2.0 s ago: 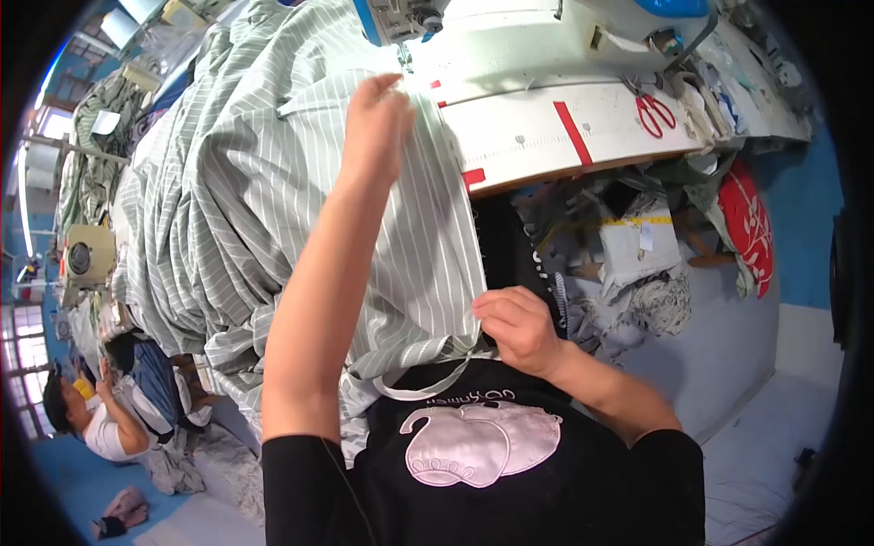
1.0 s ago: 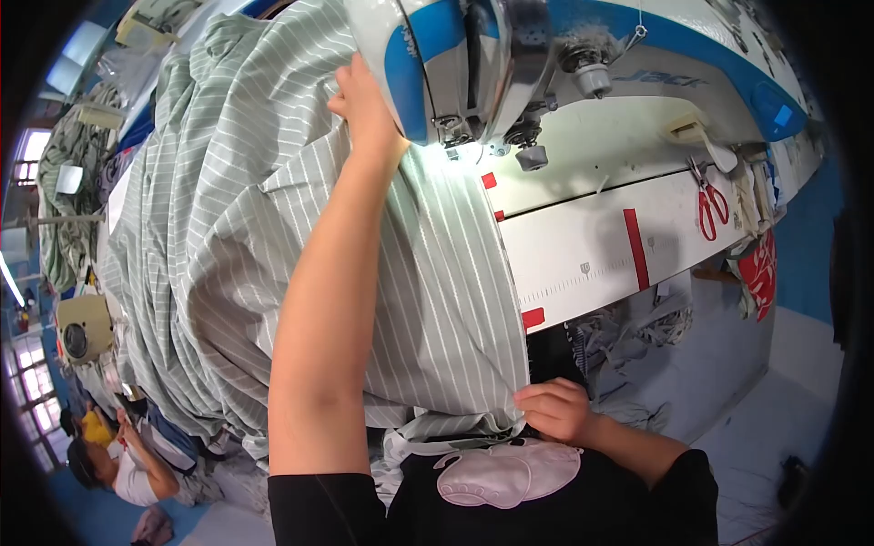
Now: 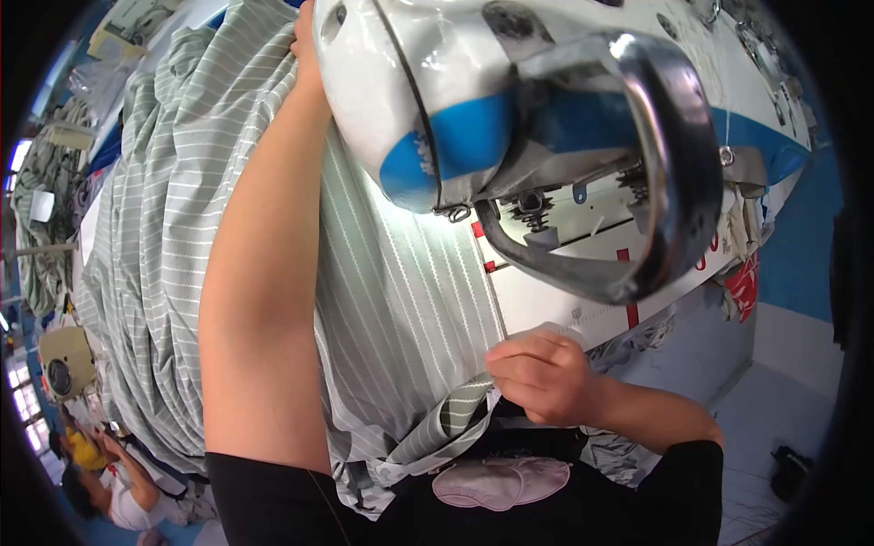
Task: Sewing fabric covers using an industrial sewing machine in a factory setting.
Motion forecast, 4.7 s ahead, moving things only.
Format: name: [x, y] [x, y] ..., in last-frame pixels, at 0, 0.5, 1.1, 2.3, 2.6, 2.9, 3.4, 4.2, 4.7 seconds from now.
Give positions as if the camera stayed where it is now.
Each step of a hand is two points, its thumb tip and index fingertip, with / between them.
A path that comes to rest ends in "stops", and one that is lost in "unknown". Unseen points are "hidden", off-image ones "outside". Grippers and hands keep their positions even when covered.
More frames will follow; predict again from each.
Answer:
green striped fabric cover with leaf-print underside: [198, 246] [307, 224] [257, 266] [310, 273] [277, 245] [291, 286] [223, 408] [234, 417] [251, 320]
long narrow fabric binding strip: [471, 426] [488, 415] [471, 415] [522, 441] [522, 441] [522, 441] [522, 441] [388, 455] [406, 488]
left hand: [364, 24]/[341, 16] [336, 13]/[324, 9] [295, 48]/[281, 35] [106, 274]/[100, 270] [125, 281]/[121, 280] [112, 302]/[104, 276] [386, 336]/[359, 296] [387, 437]/[418, 409] [365, 466]/[372, 452]
right hand: [509, 387]/[504, 383] [498, 335]/[491, 332] [496, 320]/[478, 311] [464, 444]/[455, 428] outside outside [565, 427]/[549, 415] outside [446, 344]/[445, 323]

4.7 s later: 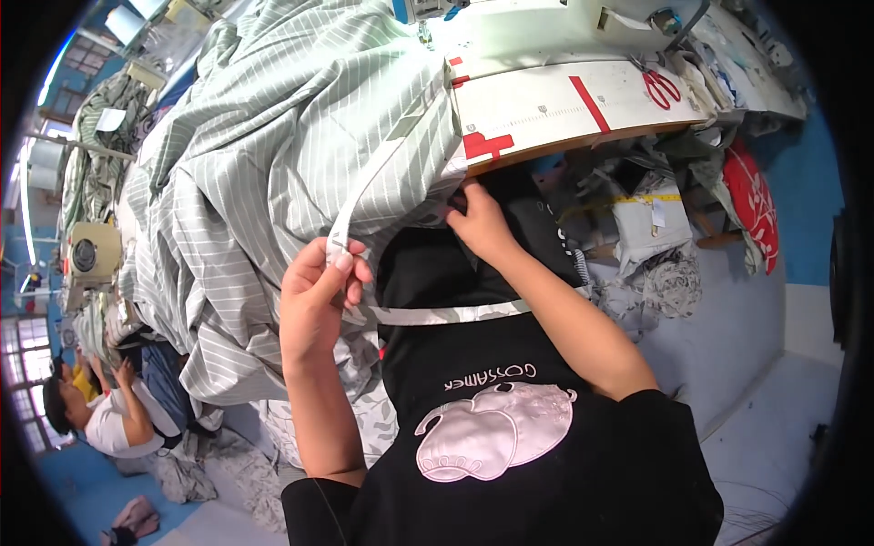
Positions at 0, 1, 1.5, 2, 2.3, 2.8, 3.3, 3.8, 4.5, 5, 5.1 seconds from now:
green striped fabric cover with leaf-print underside: [280, 177] [292, 179] [303, 179] [330, 185] [334, 184] [332, 192] [311, 171] [307, 168] [323, 172] [287, 184] [285, 184]
long narrow fabric binding strip: [389, 315] [341, 321] [324, 350] [510, 296] [511, 298] [497, 286] [498, 263] [504, 319] [510, 325] [480, 342] [479, 351]
left hand: [346, 255]/[357, 246] [293, 292]/[295, 282] [262, 317]/[251, 315] [513, 358]/[523, 346] [513, 355]/[521, 344] [516, 357]/[518, 347] [498, 327]/[503, 310] [410, 287]/[408, 274] [501, 330]/[504, 327] [397, 59]/[384, 39] [395, 47]/[379, 25]
right hand: [448, 206]/[448, 189] [483, 301]/[468, 299] [492, 321]/[489, 323] [514, 350]/[509, 347] [518, 358]/[512, 356] [530, 296]/[522, 278] [516, 295]/[511, 287] [517, 293]/[512, 288] [517, 301]/[519, 294] [518, 289]/[511, 287] [520, 290]/[514, 289]

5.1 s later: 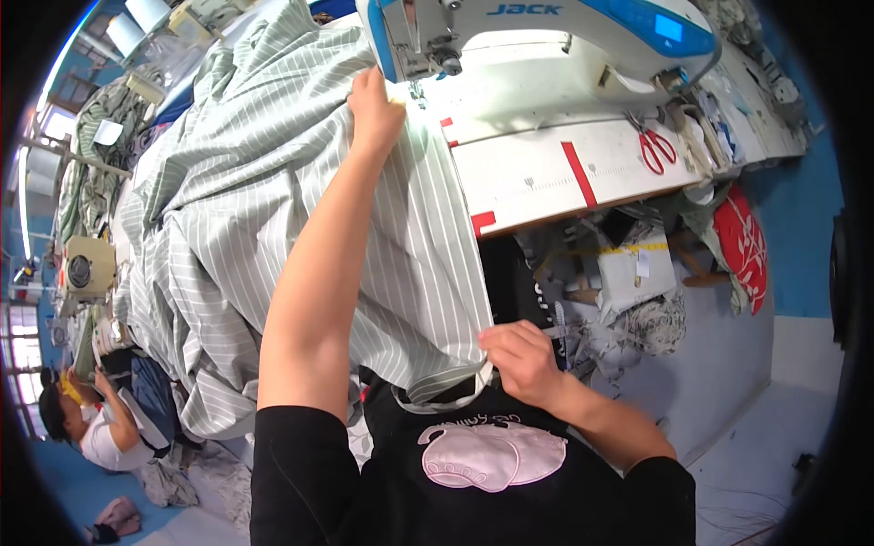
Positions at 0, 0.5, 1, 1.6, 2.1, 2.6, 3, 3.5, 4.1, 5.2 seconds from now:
green striped fabric cover with leaf-print underside: [280, 232] [280, 187] [278, 163] [259, 166] [285, 174] [277, 154] [265, 143] [259, 131] [258, 148] [264, 211]
long narrow fabric binding strip: [457, 403] [445, 388] [444, 363] [438, 341] [448, 335] [440, 311] [476, 271] [456, 209] [439, 239] [415, 324]
left hand: [396, 93]/[381, 67] [408, 99]/[405, 83] [360, 51]/[370, 60] [387, 58]/[371, 48] [408, 95]/[391, 78] [397, 61]/[378, 52] [381, 42]/[393, 32] [398, 40]/[395, 34] [361, 150]/[339, 117] [392, 254]/[374, 226]
right hand: [498, 355]/[492, 354] [505, 370]/[507, 367] [498, 331]/[502, 333] [498, 310]/[492, 306] [499, 305]/[493, 303] [496, 276]/[491, 273] [486, 238]/[478, 233] [476, 194]/[463, 183] [468, 169]/[463, 149] [458, 224]/[462, 224]

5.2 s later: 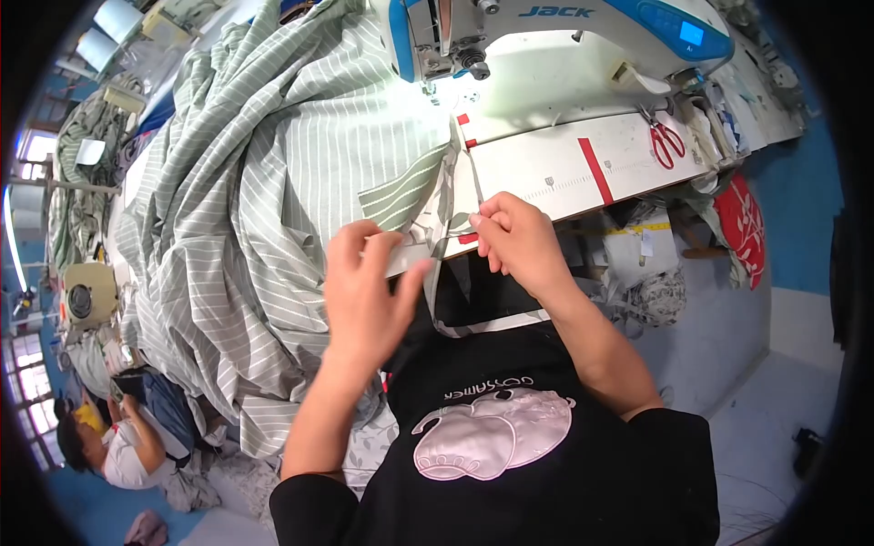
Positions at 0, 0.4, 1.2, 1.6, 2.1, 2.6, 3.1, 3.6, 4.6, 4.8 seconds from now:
green striped fabric cover with leaf-print underside: [273, 225] [286, 200] [283, 215] [284, 217] [283, 211] [287, 218] [279, 220] [271, 222] [289, 200] [285, 195]
long narrow fabric binding strip: [444, 328] [430, 233] [499, 240] [496, 243] [494, 246] [493, 235] [490, 234] [489, 232] [476, 229] [479, 195]
left hand: [413, 258]/[394, 233] [438, 261]/[422, 251] [454, 207]/[479, 210] [469, 216]/[495, 223] [468, 215]/[498, 226] [475, 224]/[490, 236] [470, 226]/[486, 245] [385, 195]/[372, 188] [442, 228]/[441, 208] [396, 246]/[392, 215]
right hand: [475, 221]/[478, 220] [469, 217]/[473, 226] [491, 213]/[494, 220] [498, 234]/[496, 257] [497, 248]/[497, 271] [521, 227]/[512, 220] [495, 226]/[493, 222] [502, 224]/[495, 223] [492, 231]/[487, 225] [495, 224]/[485, 222]

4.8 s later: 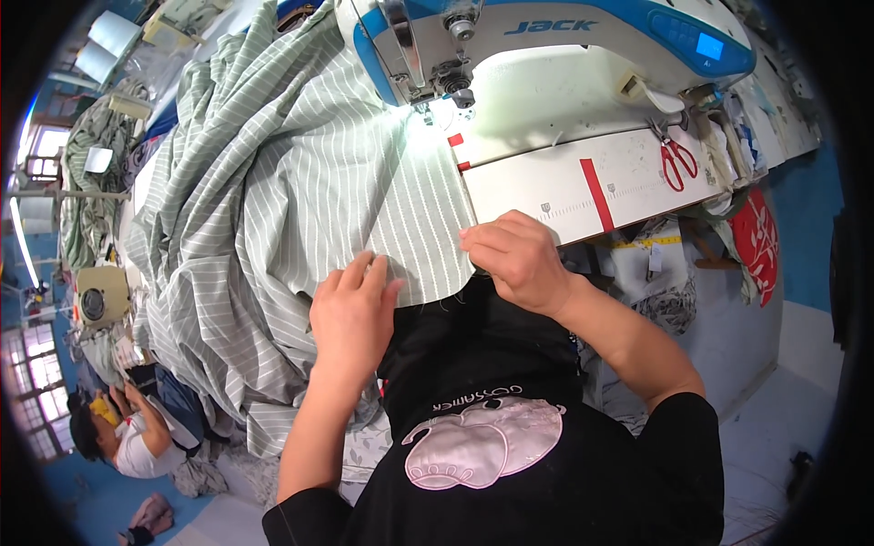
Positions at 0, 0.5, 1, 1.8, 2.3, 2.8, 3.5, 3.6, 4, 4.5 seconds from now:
green striped fabric cover with leaf-print underside: [280, 225] [272, 221] [280, 199] [263, 168] [250, 168] [270, 177] [276, 185] [273, 183] [268, 172] [267, 172]
long narrow fabric binding strip: [471, 225] [475, 226] [477, 222] [487, 237] [485, 230] stops
left hand: [389, 273]/[385, 243] [395, 95]/[394, 76] [388, 95]/[393, 86] [388, 40]/[366, 36] [383, 40]/[376, 26] [435, 183]/[427, 150] [424, 170]/[430, 169] [427, 174]/[433, 168] [441, 197]/[446, 165] [444, 204]/[447, 168]
right hand: [488, 253]/[477, 252] [491, 258]/[479, 255] [495, 256]/[490, 261] [468, 190]/[465, 185] [470, 175]/[450, 164] [474, 176]/[456, 168] [480, 175]/[469, 170] [479, 178]/[457, 167] [483, 172]/[458, 161] [482, 166]/[466, 166]

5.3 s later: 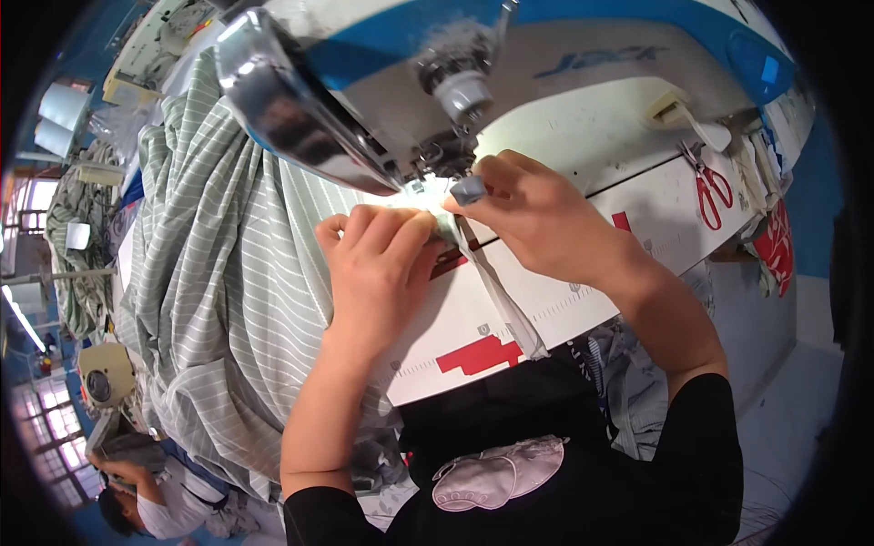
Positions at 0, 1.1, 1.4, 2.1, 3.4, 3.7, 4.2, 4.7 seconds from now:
green striped fabric cover with leaf-print underside: [246, 273] [239, 292] [241, 288] [242, 288] [245, 273] [243, 271] stops
left hand: [431, 246]/[430, 222] [396, 220]/[392, 218] [415, 246]/[409, 224] [400, 234]/[394, 229] [437, 282]/[448, 244] [432, 275]/[442, 236] [432, 298]/[447, 248] [425, 286]/[450, 238]
right hand: [492, 220]/[450, 213] [472, 256]/[456, 249] [479, 260]/[474, 259] [475, 264]/[471, 261] [485, 231]/[457, 222] [484, 240]/[457, 231] [489, 239]/[450, 232] [494, 232]/[451, 227]

